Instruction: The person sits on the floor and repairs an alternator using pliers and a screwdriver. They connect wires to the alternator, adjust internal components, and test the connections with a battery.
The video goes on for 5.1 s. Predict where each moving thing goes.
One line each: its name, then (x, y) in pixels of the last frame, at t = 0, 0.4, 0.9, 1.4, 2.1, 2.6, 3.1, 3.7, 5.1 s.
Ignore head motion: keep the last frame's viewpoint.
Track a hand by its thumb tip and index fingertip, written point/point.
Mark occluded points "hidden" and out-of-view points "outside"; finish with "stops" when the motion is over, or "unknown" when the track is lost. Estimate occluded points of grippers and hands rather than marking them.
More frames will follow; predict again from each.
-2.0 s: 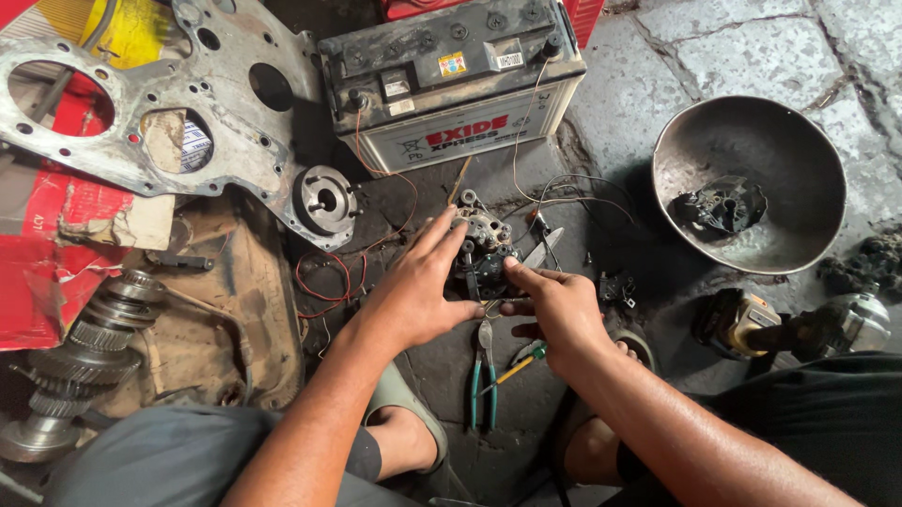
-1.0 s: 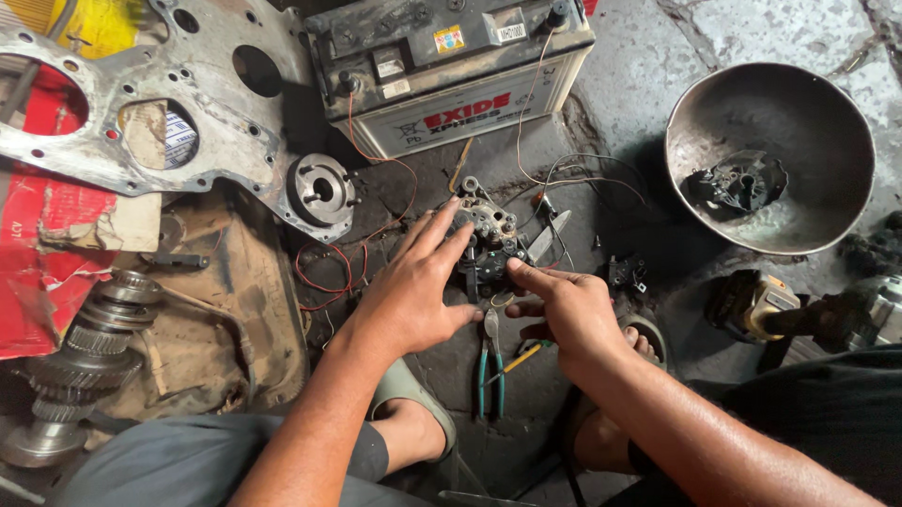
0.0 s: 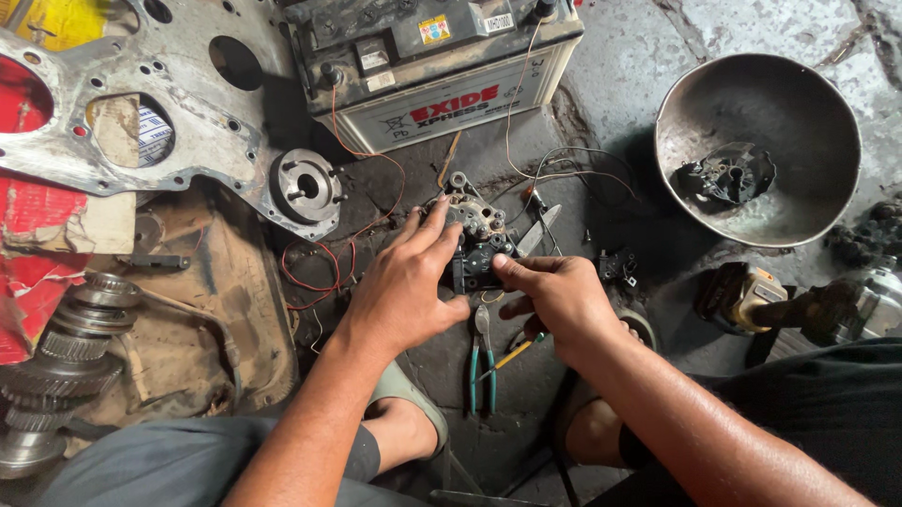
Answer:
left hand: (461, 302)/(455, 224) (456, 299)/(457, 225) (479, 289)/(477, 243) (470, 290)/(480, 258) (485, 291)/(486, 261) (464, 280)/(473, 275) (485, 280)/(479, 262) (465, 277)/(468, 270) (475, 280)/(478, 259)
right hand: (499, 262)/(497, 282) (491, 264)/(492, 282) (495, 262)/(500, 287) (496, 267)/(500, 288) (539, 243)/(535, 226) (518, 239)/(514, 219) (500, 249)/(507, 240) (492, 253)/(510, 243) (490, 255)/(509, 241)

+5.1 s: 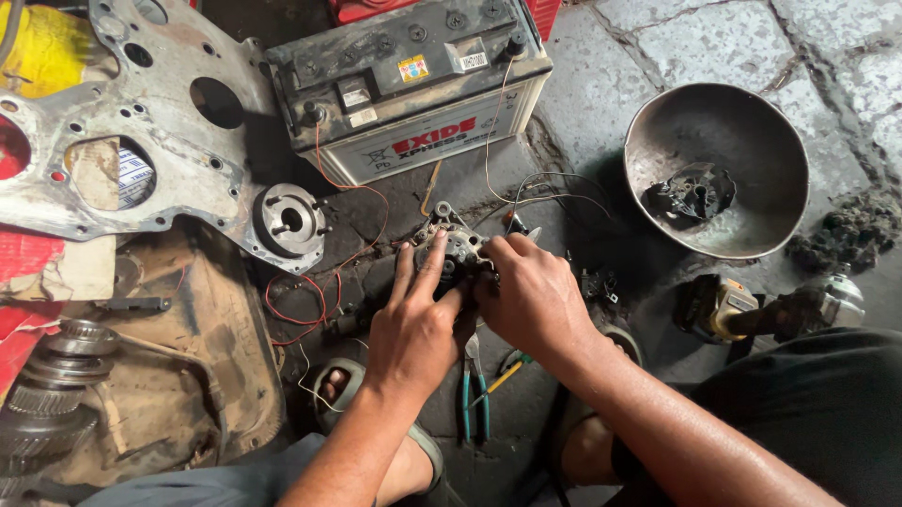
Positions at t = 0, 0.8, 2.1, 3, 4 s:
left hand: (465, 305)/(467, 285) (451, 317)/(444, 285) (451, 315)/(471, 256) (463, 290)/(478, 252) (459, 282)/(473, 250)
right hand: (478, 281)/(496, 266) (532, 320)/(536, 323) (565, 201)/(571, 189) (507, 283)/(500, 277) (499, 299)/(488, 285)

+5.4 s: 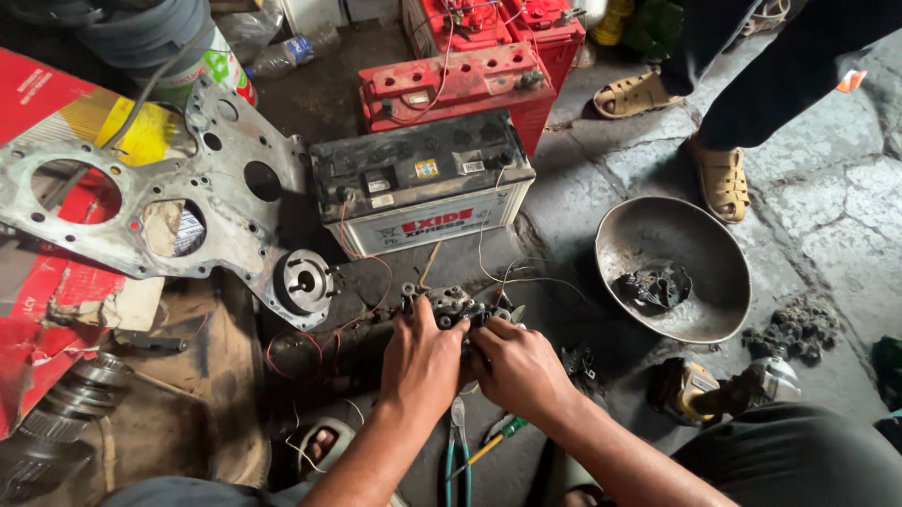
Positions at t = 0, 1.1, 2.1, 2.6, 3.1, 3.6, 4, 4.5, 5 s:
green-handled screwdriver: (493, 441) (493, 441) (504, 433) (574, 265) (536, 301) (526, 311) (524, 314) (504, 318) (497, 314)
left hand: (448, 349)/(462, 319) (452, 337)/(460, 322) (476, 365)/(466, 318) stops
right hand: (472, 356)/(475, 344) (478, 349)/(475, 335) (502, 411)/(542, 415) (582, 245)/(629, 192) (542, 304)/(597, 241) (531, 318)/(571, 255) (528, 321)/(565, 264) (494, 326)/(527, 260) (503, 294)/(504, 243)

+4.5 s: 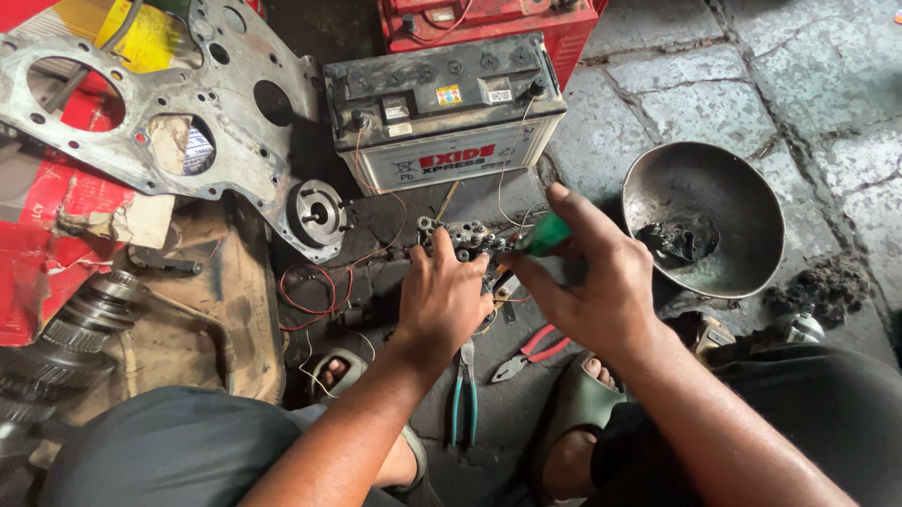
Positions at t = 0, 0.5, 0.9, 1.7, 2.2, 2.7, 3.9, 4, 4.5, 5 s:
right hand: (517, 260)/(561, 187) (533, 221)/(541, 160) (510, 239)/(536, 178) (500, 254)/(525, 188) (513, 247)/(534, 178) (505, 254)/(518, 187) (506, 255)/(527, 173) (525, 260)/(534, 177) (533, 260)/(532, 196) (521, 255)/(531, 196)

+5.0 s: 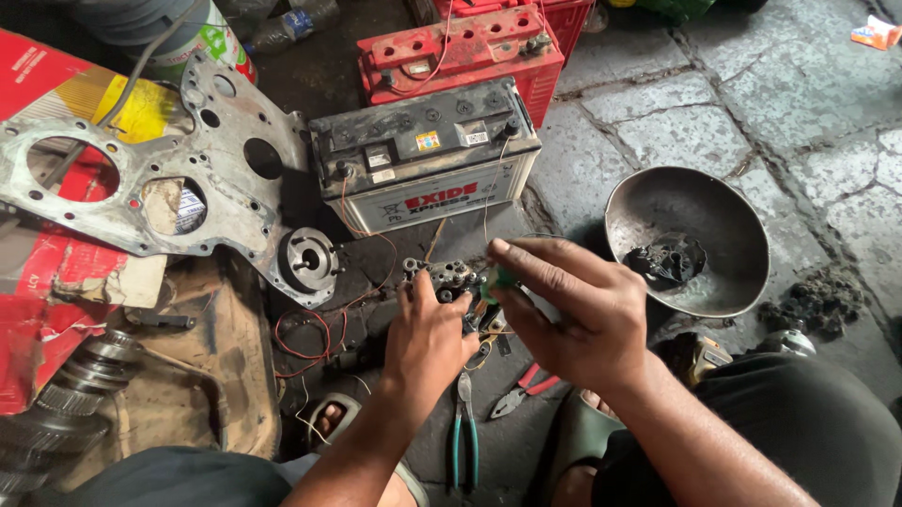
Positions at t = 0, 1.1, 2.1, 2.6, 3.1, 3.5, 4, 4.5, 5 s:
alternator: (457, 290) (457, 292) (456, 292) (457, 292) (456, 291) (457, 291) (480, 298) stops
green-handled screwdriver: (493, 284) (496, 284) (497, 277) (496, 283) (493, 283) (487, 277) (537, 232) (514, 225) (508, 233)
left hand: (474, 341)/(466, 294) (476, 341)/(468, 294) (476, 340)/(467, 293) (473, 339)/(467, 292) (477, 338)/(470, 293) (476, 340)/(468, 293) (464, 290)/(463, 258) (486, 261)/(494, 239) (485, 261)/(491, 241)
right hand: (495, 296)/(495, 242) (500, 290)/(490, 235) (489, 296)/(488, 229) (498, 300)/(485, 240) (476, 302)/(478, 235) (488, 295)/(478, 236) (541, 242)/(563, 180) (520, 234)/(521, 170) (510, 241)/(514, 183)

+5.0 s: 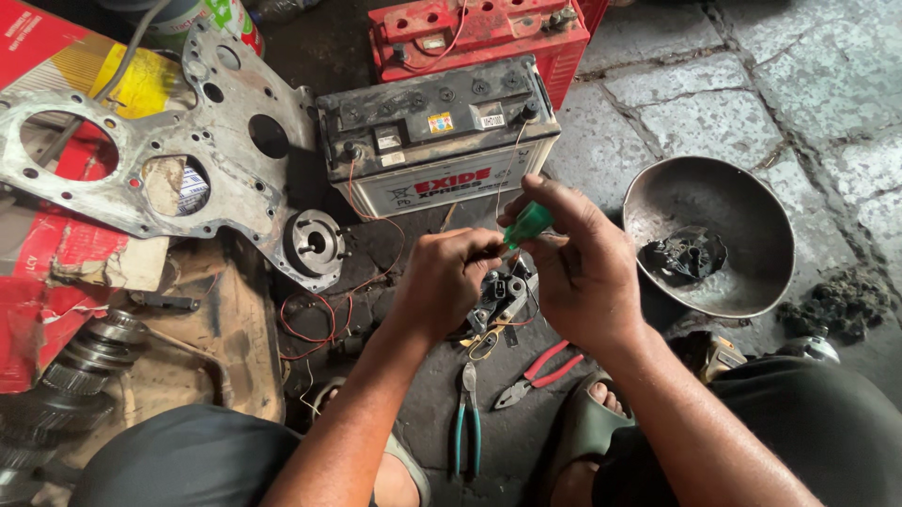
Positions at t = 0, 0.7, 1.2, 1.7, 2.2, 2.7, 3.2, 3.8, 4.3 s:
green-handled screwdriver: (523, 228) (508, 198) (520, 211) (518, 221) (512, 212) (505, 212) (515, 219) (520, 217) (512, 219)
left hand: (496, 255)/(504, 234) (508, 246)/(505, 229) (514, 250)/(501, 235) (516, 268)/(502, 229) (498, 243)/(511, 231) (498, 245)/(501, 229) (511, 251)/(505, 233) (512, 253)/(500, 233) (519, 255)/(501, 237)
right hand: (525, 238)/(532, 177) (494, 223)/(483, 144) (505, 217)/(557, 201) (517, 227)/(558, 201) (540, 208)/(512, 164) (531, 221)/(488, 166) (496, 224)/(558, 200) (497, 229)/(559, 201) (498, 219)/(555, 210)

